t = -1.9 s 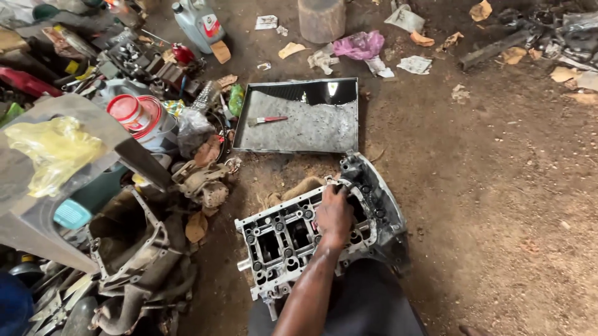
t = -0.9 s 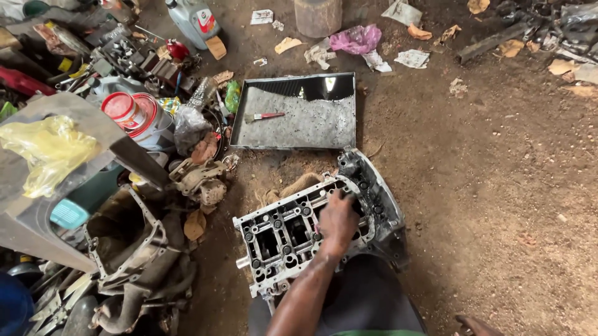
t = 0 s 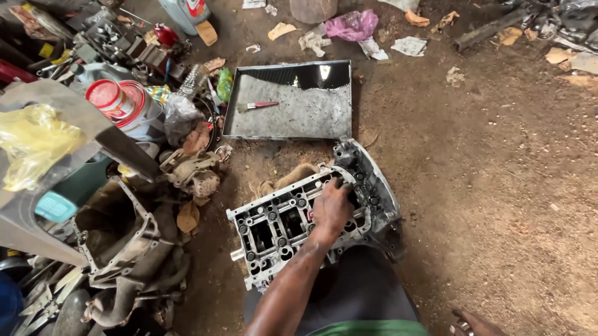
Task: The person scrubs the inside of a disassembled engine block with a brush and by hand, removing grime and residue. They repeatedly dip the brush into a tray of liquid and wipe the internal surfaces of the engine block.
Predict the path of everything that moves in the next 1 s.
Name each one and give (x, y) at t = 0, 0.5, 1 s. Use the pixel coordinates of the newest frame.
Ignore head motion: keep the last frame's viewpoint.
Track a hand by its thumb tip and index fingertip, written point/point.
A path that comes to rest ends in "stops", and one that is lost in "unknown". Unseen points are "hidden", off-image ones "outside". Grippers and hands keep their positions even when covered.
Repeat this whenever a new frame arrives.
right hand: (453, 326)/(455, 309) (459, 326)/(455, 312) outside/(458, 315)

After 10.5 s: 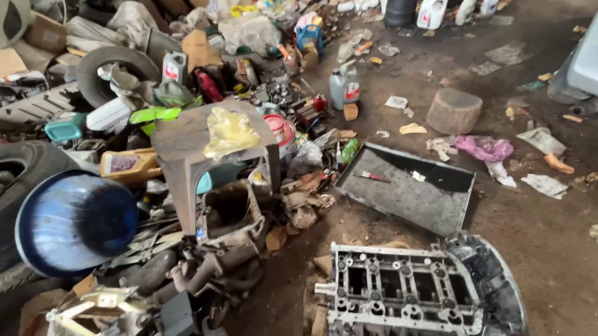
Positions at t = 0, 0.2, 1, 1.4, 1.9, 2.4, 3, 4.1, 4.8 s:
small grey scrubbing piece: hidden hidden (436, 239) (442, 241) (439, 243) (432, 243) (441, 240) (431, 245) (415, 242)
right hand: (374, 314)/(370, 305) (372, 322)/(369, 313) (436, 256)/(441, 251) (447, 257)/(447, 242) (440, 261)/(436, 246) (433, 256)/(433, 243) (437, 252)/(434, 245) (438, 256)/(434, 242) (417, 250)/(419, 241)

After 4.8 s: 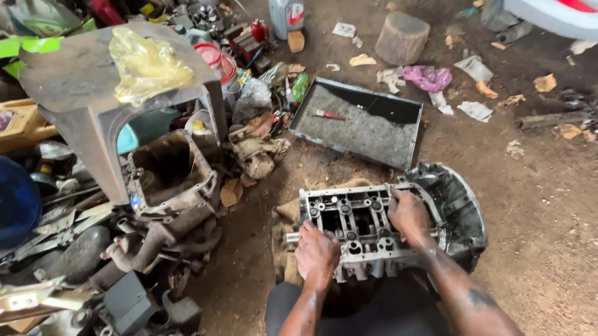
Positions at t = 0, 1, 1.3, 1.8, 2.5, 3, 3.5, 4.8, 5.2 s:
small grey scrubbing piece: (391, 190) (378, 195) (375, 191) (357, 195) (344, 192) (331, 195) (330, 193) hidden hidden
left hand: (326, 232)/(310, 226) (327, 232)/(311, 226) (328, 232)/(312, 226) (329, 232)/(312, 225) (329, 228)/(311, 221) (314, 220)/(309, 221) (314, 219)/(310, 220) (340, 224)/(322, 219) (336, 226)/(323, 223)
right hand: (394, 199)/(394, 190) (373, 202)/(372, 192) (370, 204)/(371, 193) (361, 203)/(361, 196) (344, 202)/(345, 196) (335, 204)/(330, 192) (332, 200)/(332, 194) (338, 178)/(335, 178) (328, 185)/(328, 181)

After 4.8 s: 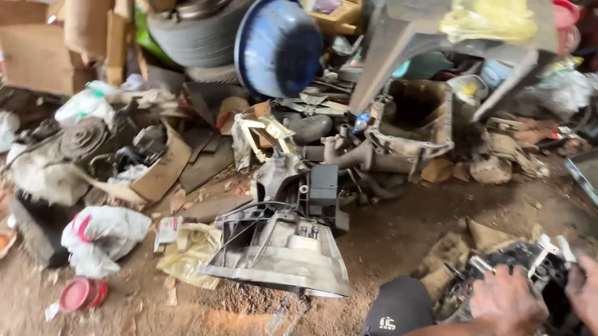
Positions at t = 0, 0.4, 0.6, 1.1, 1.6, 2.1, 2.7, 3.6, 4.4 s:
small grey scrubbing piece: hidden hidden (546, 241) (543, 240) (563, 259) (585, 264) (579, 266) (596, 287) outside
left hand: (541, 306)/(519, 281) (537, 303)/(518, 285) (522, 280)/(512, 275) (520, 275)/(510, 271) (530, 275)/(520, 269) (528, 274)/(517, 271) (530, 273)/(519, 270) (527, 270)/(515, 266) (525, 274)/(513, 269)
right hand: (566, 261)/(561, 257) (557, 258)/(559, 253) (555, 259)/(557, 244) (552, 260)/(546, 246) (573, 278)/(573, 263) (573, 279)/(578, 266) (568, 282)/(583, 265) (590, 302)/outside outside

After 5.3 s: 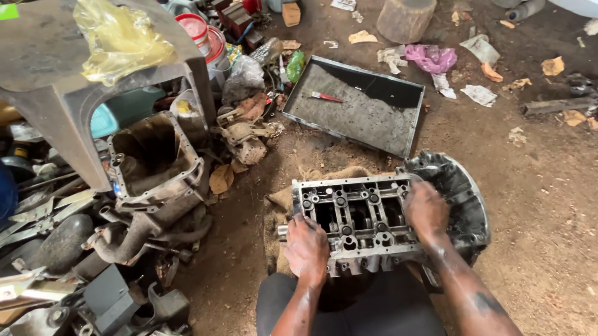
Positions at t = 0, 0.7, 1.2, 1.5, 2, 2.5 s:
small grey scrubbing piece: (413, 179) (398, 183) (374, 187) (379, 186) (405, 187) (417, 195)
right hand: (415, 191)/(413, 179) (403, 194)/(398, 182) (381, 195)/(375, 183) (387, 199)/(384, 185) (406, 195)/(406, 183) (423, 196)/(422, 192)

